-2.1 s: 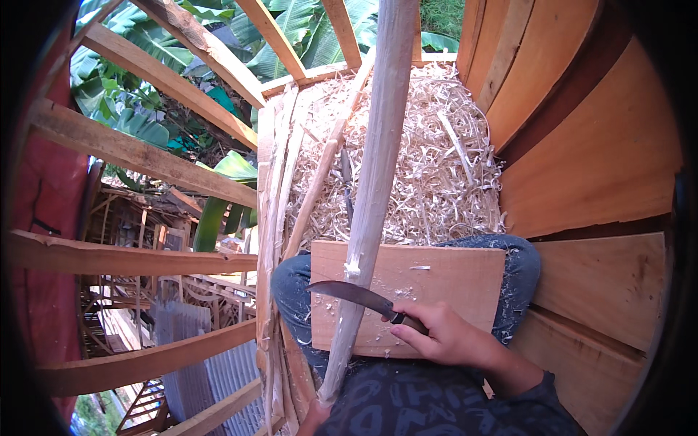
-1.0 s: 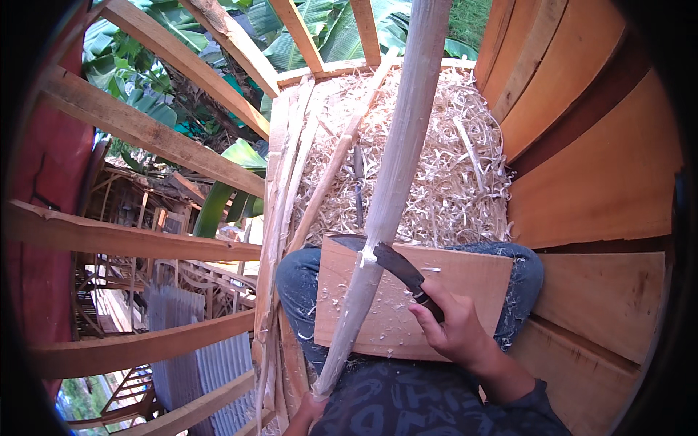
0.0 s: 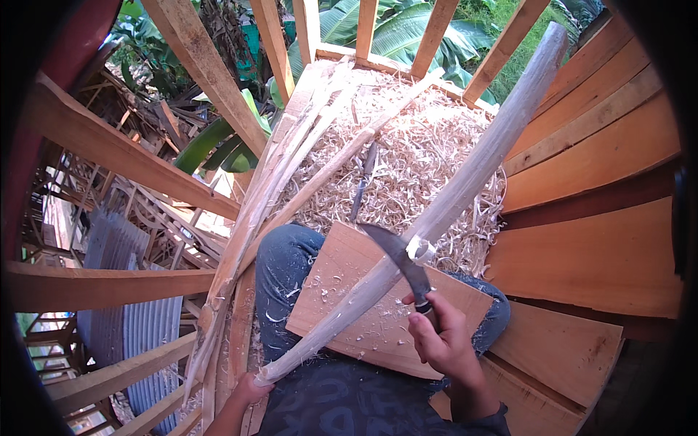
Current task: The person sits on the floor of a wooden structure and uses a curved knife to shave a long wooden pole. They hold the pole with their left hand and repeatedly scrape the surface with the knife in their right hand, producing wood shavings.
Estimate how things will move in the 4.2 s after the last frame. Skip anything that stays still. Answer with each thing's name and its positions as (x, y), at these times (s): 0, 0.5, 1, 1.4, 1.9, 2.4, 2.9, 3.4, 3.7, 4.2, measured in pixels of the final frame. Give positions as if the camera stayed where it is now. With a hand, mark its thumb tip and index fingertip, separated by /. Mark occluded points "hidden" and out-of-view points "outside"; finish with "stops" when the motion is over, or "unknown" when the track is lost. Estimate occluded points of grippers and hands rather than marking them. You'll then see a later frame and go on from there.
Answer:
long debarked wooden pole: (436, 218) (475, 227) (480, 232) (475, 234) (465, 224) (466, 225) (465, 224) (443, 215) (433, 210) (444, 214)
curved knife with wooden handle: (406, 265) (456, 242) (382, 294) (457, 239) (432, 256) (400, 272) (503, 227) (405, 283) (425, 253) (454, 223)
right hand: (406, 324)/(398, 309) (449, 298)/(438, 290) (395, 341)/(390, 325) (430, 306)/(432, 302) (422, 313)/(418, 311) (406, 324)/(404, 321) (486, 282)/(481, 285) (404, 304)/(417, 308) (426, 272)/(457, 284) (459, 230)/(493, 245)

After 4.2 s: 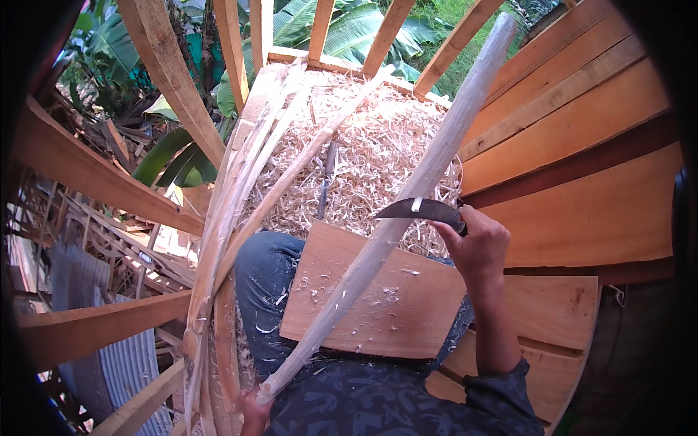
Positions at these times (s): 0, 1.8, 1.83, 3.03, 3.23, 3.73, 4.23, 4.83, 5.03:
long debarked wooden pole: (406, 205) (424, 210) (426, 208) (405, 204) (403, 201) (346, 188) (342, 165) (317, 163) (316, 169)
curved knife with wooden handle: (430, 209) (526, 121) (537, 121) (529, 111) (512, 157) (423, 147) (517, 98) (356, 150) (348, 87)
left hand: (274, 401)/(264, 390) (274, 397)/(261, 397) (274, 397)/(261, 396) (268, 390)/(254, 387) (268, 390)/(254, 388) (261, 380)/(247, 376) (264, 370)/(251, 366) (270, 382)/(257, 378) (278, 389)/(266, 386)
right hand: (436, 215)/(467, 224) (525, 139)/(536, 180) (537, 138)/(545, 181) (522, 128)/(535, 170) (510, 169)/(514, 204) (418, 162)/(455, 179) (514, 108)/(510, 150) (356, 170)/(412, 176) (348, 103)/(409, 117)

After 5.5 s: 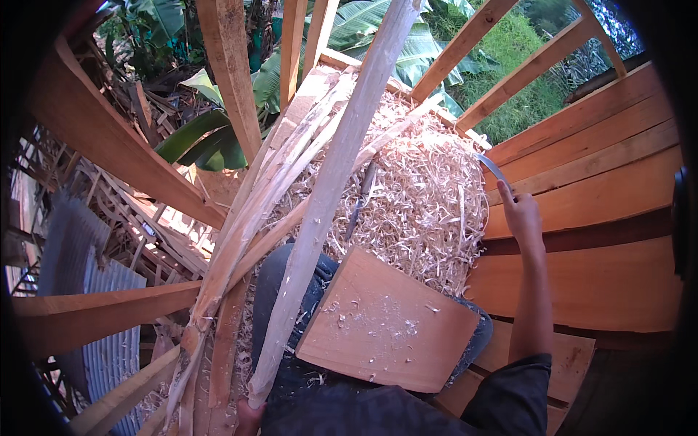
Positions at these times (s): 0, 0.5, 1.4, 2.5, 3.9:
long debarked wooden pole: (330, 187) (304, 198) (361, 221) (409, 253) (421, 257)
curved knife with wooden handle: (497, 174) (462, 244) (440, 278) (390, 313) (480, 283)
left hand: (266, 403)/(254, 398) (243, 401)/(233, 397) (287, 386)/(264, 378) (313, 400)/(296, 386) (317, 397)/(295, 387)
right hand: (499, 182)/(510, 214) (465, 256)/(458, 284) (433, 299)/(439, 304) (396, 327)/(417, 329) (477, 295)/(478, 309)

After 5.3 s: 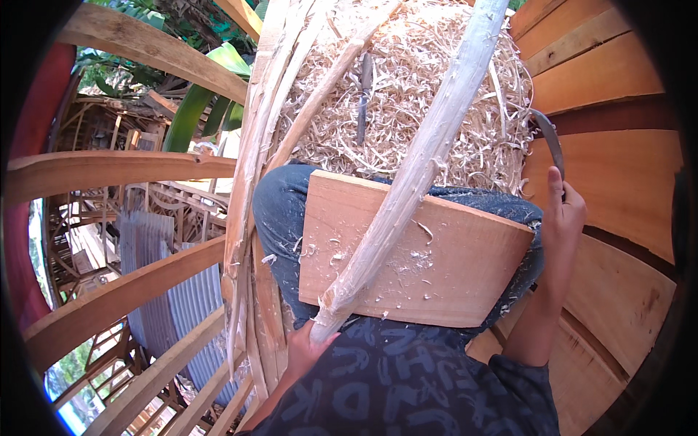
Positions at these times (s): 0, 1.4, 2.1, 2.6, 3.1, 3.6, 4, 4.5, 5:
long debarked wooden pole: (423, 161) (422, 153) (406, 163) (451, 164) (415, 164) (403, 175) (418, 168) (408, 161) (395, 155)
curved knife with wooden handle: (554, 150) (552, 164) (437, 223) (413, 236) (378, 284) (393, 269) (477, 206) (416, 221) (469, 200)
left hand: (339, 334)/(324, 322) (332, 331)/(317, 318) (317, 333)/(301, 321) (320, 333)/(304, 319) (331, 334)/(310, 320) (339, 332)/(314, 312) (338, 329)/(314, 309) stops
right hand: (552, 165)/(547, 198) (544, 178)/(543, 207) (439, 243)/(442, 257) (420, 255)/(438, 261) (388, 301)/(418, 297) (403, 284)/(438, 285) (476, 229)/(490, 240) (432, 285)/(430, 250) (497, 254)/(465, 217)

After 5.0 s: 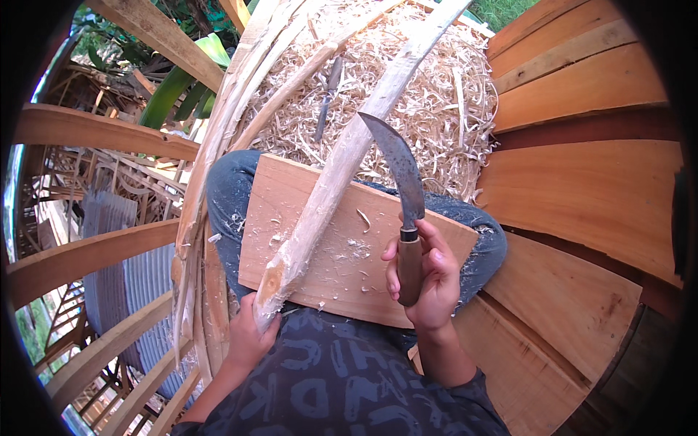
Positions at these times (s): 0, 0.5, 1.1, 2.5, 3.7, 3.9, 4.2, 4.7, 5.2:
long debarked wooden pole: (349, 153) (363, 156) (390, 169) (380, 168) (385, 144) (385, 148) (409, 156) (405, 160) (406, 163)
curved knife with wooden handle: (410, 194) (380, 206) (332, 273) (458, 181) (464, 211) (340, 260) (375, 237) (357, 252) (390, 234)
left hand: (279, 315)/(260, 295) (286, 316)/(268, 292) (290, 317)/(272, 289) (284, 317)/(272, 295) (284, 313)/(271, 291) (287, 312)/(273, 290) (291, 313)/(273, 300) (298, 316)/(275, 299) (299, 316)/(276, 295)
right hand: (436, 248)/(406, 211) (385, 278)/(401, 226) (363, 295)/(365, 272) (455, 226)/(469, 211) (448, 245)/(457, 244) (360, 280)/(383, 277) (398, 246)/(426, 259) (371, 270)/(405, 282) (398, 248)/(438, 259)

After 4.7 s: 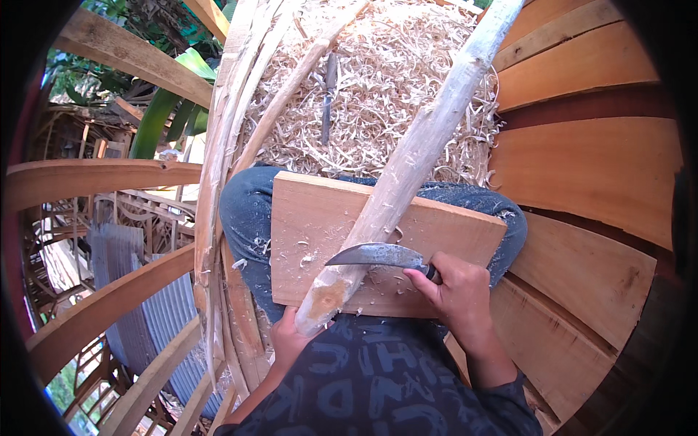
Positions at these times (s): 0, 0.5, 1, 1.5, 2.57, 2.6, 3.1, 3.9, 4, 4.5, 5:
long debarked wooden pole: (418, 153) (419, 156) (423, 154) (416, 159) (408, 165) (405, 166) (417, 163) (420, 171) stops
curved knife with wooden handle: (389, 256) (418, 232) (461, 228) (422, 215) (469, 206) (459, 208) (434, 202) (414, 229) (445, 202) (410, 232) (445, 212)
right hand: (406, 272)/(440, 278) (429, 246)/(467, 251) (460, 247)/(487, 266) (432, 227)/(474, 238) (477, 224)/(489, 250) (463, 231)/(478, 255) (443, 220)/(475, 230) (422, 242)/(463, 251) (448, 217)/(479, 231) (413, 252)/(453, 262) (449, 226)/(482, 244)

